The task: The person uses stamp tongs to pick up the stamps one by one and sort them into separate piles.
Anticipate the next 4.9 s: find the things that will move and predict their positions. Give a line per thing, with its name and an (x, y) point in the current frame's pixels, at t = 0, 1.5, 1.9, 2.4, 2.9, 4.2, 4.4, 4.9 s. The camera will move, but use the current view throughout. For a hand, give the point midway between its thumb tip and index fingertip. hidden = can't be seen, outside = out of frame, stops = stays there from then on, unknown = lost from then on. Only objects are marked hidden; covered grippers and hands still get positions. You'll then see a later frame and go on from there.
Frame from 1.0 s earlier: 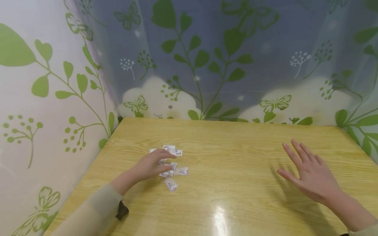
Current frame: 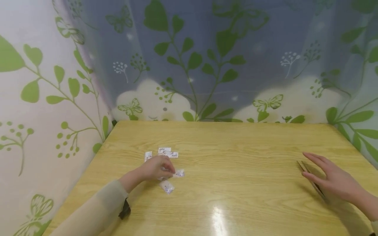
metal stamp tongs: (312, 181) (304, 174) (301, 166) (268, 151) (223, 154) (194, 166) stops
right hand: (297, 160) (302, 175) (296, 164) (264, 150) (222, 153) (194, 164) stops

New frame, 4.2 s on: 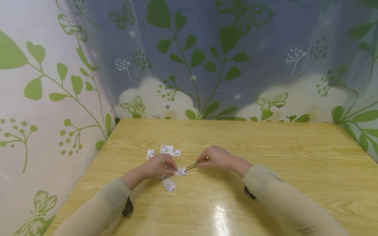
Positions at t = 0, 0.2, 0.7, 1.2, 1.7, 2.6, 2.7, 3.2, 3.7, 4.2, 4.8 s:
metal stamp tongs: (197, 165) (196, 164) (195, 165) (195, 165) (214, 158) (227, 166) (227, 166) (225, 173) (224, 167) stops
small translucent stamp packet: (181, 172) (181, 172) (181, 172) (181, 172) (198, 164) (212, 170) (212, 170) (210, 172) stops
left hand: (176, 170) (176, 170) (176, 170) (178, 167) (187, 161) (205, 168) stops
right hand: (197, 163) (196, 163) (196, 163) (197, 162) (215, 157) (227, 164) (228, 165) (226, 171) (224, 164) stops

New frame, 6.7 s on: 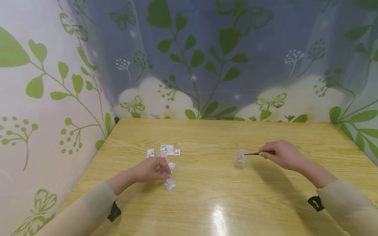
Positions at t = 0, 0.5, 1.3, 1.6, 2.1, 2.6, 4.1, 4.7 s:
metal stamp tongs: (258, 153) (278, 150) (279, 144) (277, 141) (282, 142) (282, 141) (214, 160) (190, 173)
small translucent stamp packet: (242, 157) (263, 153) (266, 147) (265, 145) stops
right hand: (256, 153) (275, 149) (276, 143) (274, 141) (278, 141) (278, 141) (214, 160) (193, 172)

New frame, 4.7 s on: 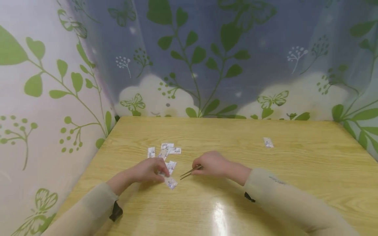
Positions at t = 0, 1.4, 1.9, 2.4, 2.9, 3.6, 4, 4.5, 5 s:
metal stamp tongs: (191, 172) (183, 175) (185, 176) (209, 168) (228, 169) (226, 169) (226, 164) stops
small translucent stamp packet: (171, 182) (171, 183) (172, 183) (194, 173) (213, 168) stops
left hand: (168, 175) (167, 176) (168, 175) (169, 172) (203, 164) (210, 167) stops
right hand: (194, 170) (185, 174) (188, 174) (211, 167) (227, 165) (226, 167) (226, 163) stops

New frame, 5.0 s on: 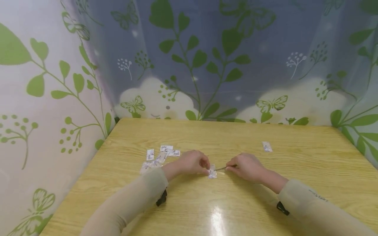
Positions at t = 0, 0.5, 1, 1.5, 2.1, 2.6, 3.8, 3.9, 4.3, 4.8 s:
metal stamp tongs: (226, 168) (240, 156) (265, 150) (279, 153) (279, 151) (280, 150) (237, 146) (231, 147) (209, 152) (185, 163)
small translucent stamp packet: (212, 172) (226, 160) (250, 151) (263, 154) (265, 153) (265, 152) hidden hidden (265, 152) (265, 152)
left hand: (208, 169) (189, 159) (164, 165) (164, 169) stops
right hand: (225, 166) (240, 156) (263, 149) (277, 152) (276, 151) (277, 150) (235, 146) (229, 146) (208, 152) (187, 161)

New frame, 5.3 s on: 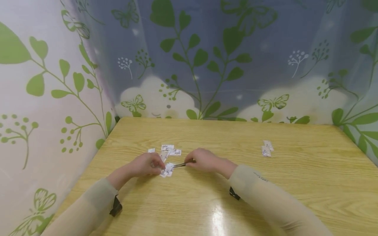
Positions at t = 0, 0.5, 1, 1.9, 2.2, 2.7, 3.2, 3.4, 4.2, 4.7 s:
metal stamp tongs: (184, 164) (182, 165) (180, 164) (194, 154) (214, 157) (224, 167) (222, 166) (222, 165) (223, 171) (223, 172)
small white stamp packet: (166, 171) (167, 171) (167, 171) (176, 158) (198, 161) (210, 174) stops
left hand: (164, 168) (164, 168) (164, 168) (171, 156) (185, 158) (206, 173) stops
right hand: (186, 163) (183, 164) (182, 163) (196, 152) (215, 155) (225, 164) (221, 163) (222, 163) (223, 169) (223, 169)

